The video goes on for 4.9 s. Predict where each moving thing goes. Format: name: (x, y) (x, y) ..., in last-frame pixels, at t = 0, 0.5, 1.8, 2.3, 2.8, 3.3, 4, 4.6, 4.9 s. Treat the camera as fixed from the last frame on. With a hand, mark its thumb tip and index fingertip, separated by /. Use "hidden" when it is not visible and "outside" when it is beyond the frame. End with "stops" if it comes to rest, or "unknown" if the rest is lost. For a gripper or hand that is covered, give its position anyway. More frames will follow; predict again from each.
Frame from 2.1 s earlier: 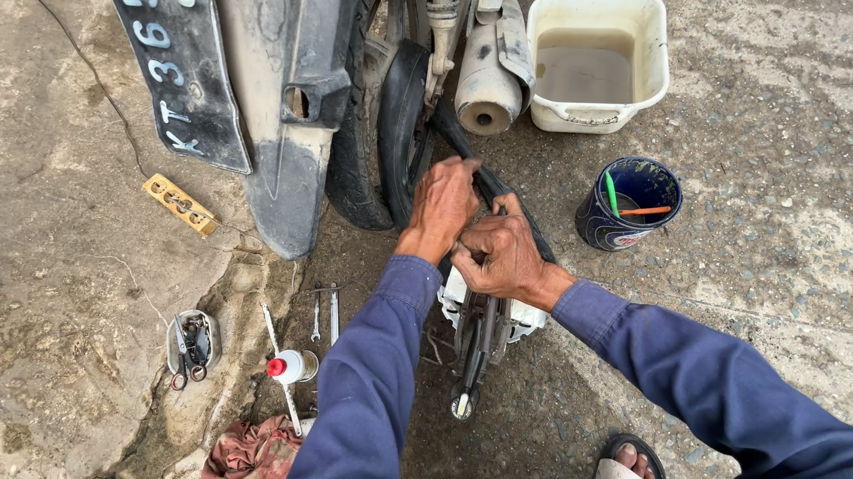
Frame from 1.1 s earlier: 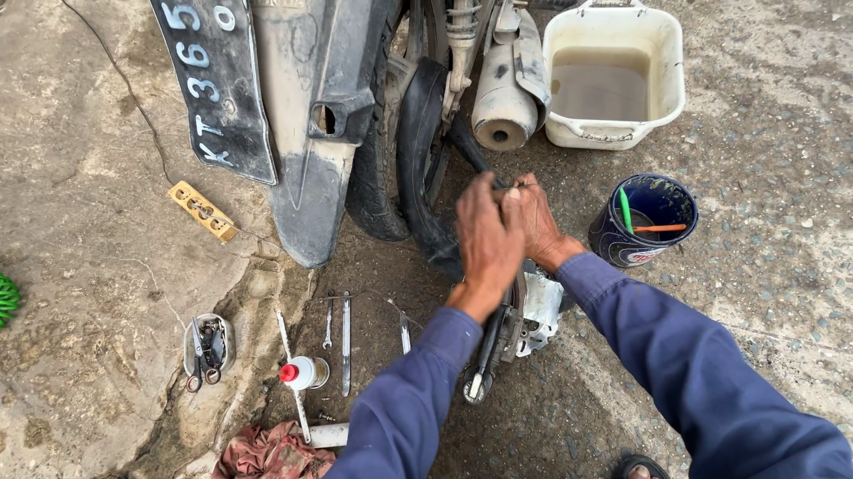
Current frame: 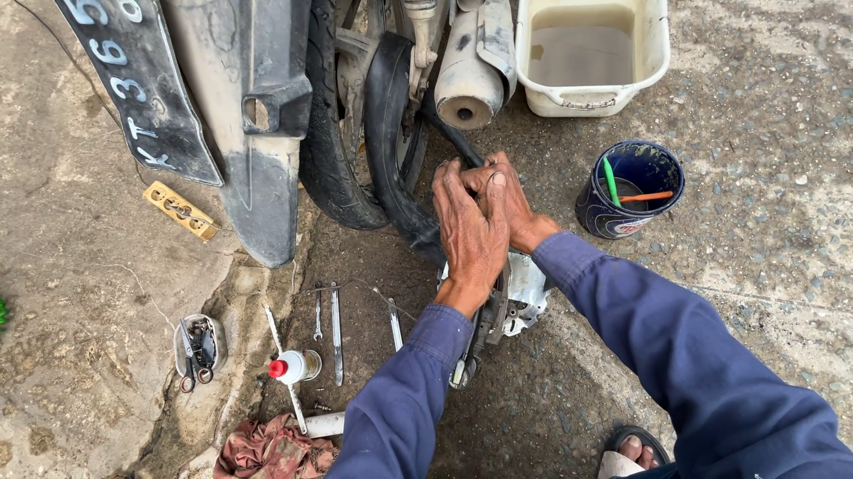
left hand: (502, 180)/(456, 160) (503, 180)/(455, 159) (500, 179)/(455, 162) (451, 252)/(417, 220) (185, 357)/(151, 343) (354, 316)/(337, 296) (488, 157)/(448, 141) (492, 159)/(450, 141) (505, 160)/(471, 144)

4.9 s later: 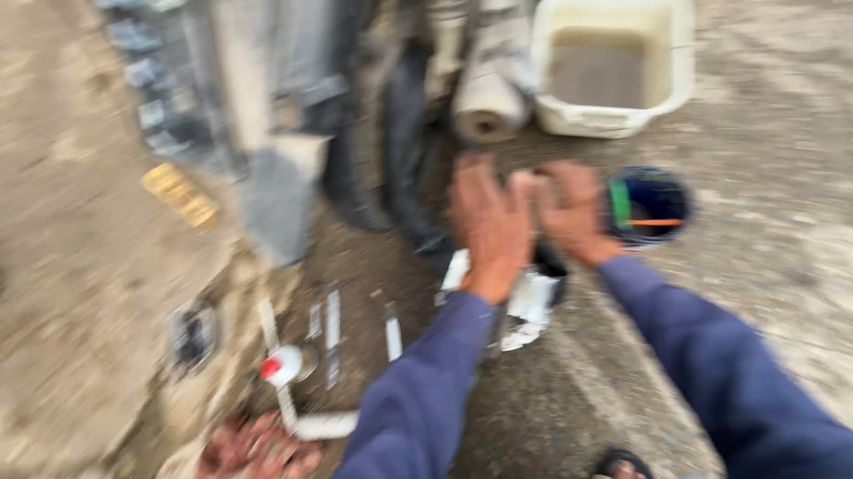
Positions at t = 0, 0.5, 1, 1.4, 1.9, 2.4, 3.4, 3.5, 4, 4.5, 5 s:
white squeeze bottle with red cap: (285, 366) (296, 372) (309, 380) (320, 386) (464, 336) (612, 285) (574, 275) (573, 276) (580, 276) (586, 272) (584, 261)
left hand: (525, 176)/(492, 156) (371, 303)/(359, 291) (285, 359)/(271, 354) (306, 388)/(310, 367) (519, 364)/(540, 314) (547, 220)/(522, 165) (532, 218)/(501, 172) stops
right hand: (535, 186)/(539, 171) (552, 183)/(566, 191) (531, 196)/(547, 193) (459, 281)/(469, 271) (521, 377)/(482, 313) (629, 309)/(605, 275) (591, 285)/(565, 247) (594, 288)/(566, 248) (598, 295)/(568, 250) (602, 293)/(578, 259) (603, 280)/(584, 246)

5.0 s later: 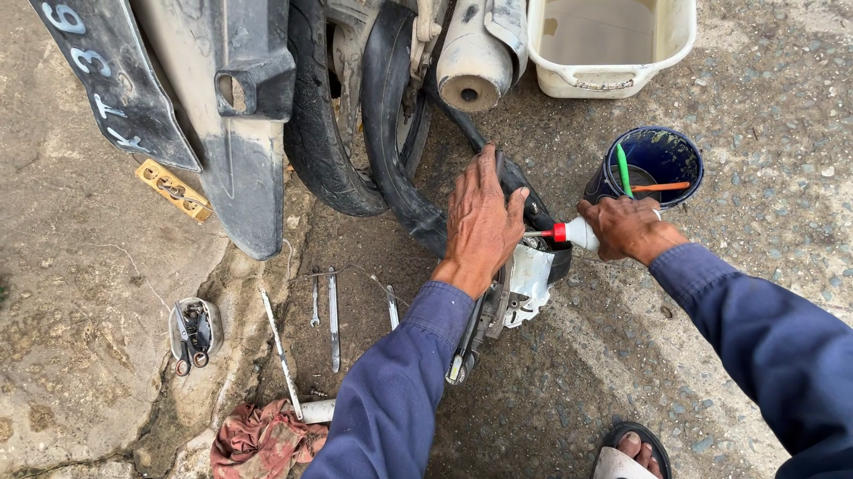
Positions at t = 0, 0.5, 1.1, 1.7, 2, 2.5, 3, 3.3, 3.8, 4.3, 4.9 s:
white squeeze bottle with red cap: (585, 233) (584, 231) (629, 232) (360, 339) (282, 339) (290, 351) stops
left hand: (523, 193)/(487, 145) (522, 193)/(487, 146) (513, 186)/(498, 156) (386, 381)/(353, 298) (304, 358)/(275, 311) (308, 352)/(274, 342) (308, 372)/(270, 356) (311, 406)/(297, 409) (499, 170)/(459, 136) (535, 181)/(486, 131) (532, 184)/(489, 146)
right hand: (605, 252)/(585, 218) (606, 251)/(585, 216) (630, 277)/(594, 220) (382, 389)/(372, 301) (322, 384)/(315, 295) (460, 234)/(487, 211) (436, 223)/(455, 220) (435, 220)/(461, 227) (447, 216)/(463, 197) (462, 190)/(469, 167) (465, 201)/(472, 180)

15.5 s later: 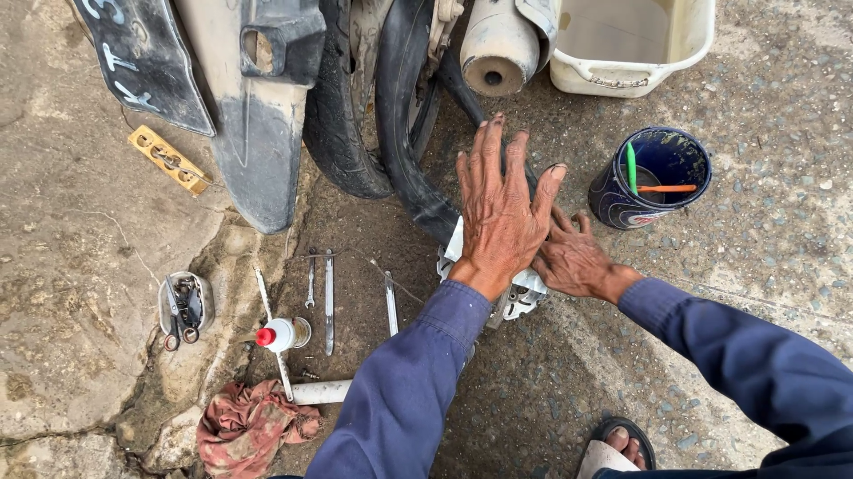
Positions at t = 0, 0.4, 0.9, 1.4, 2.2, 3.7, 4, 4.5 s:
orange plastic stick: (666, 188) (666, 188) (666, 188) (663, 181) (658, 172) (570, 206) (568, 209) (564, 215)
right hand: (527, 259)/(516, 228) (529, 247)/(518, 216) (581, 188)/(581, 175) (631, 170)/(635, 157) (670, 173)/(690, 175) (599, 202)/(588, 201) (596, 201)/(586, 199) (588, 209)/(578, 207)

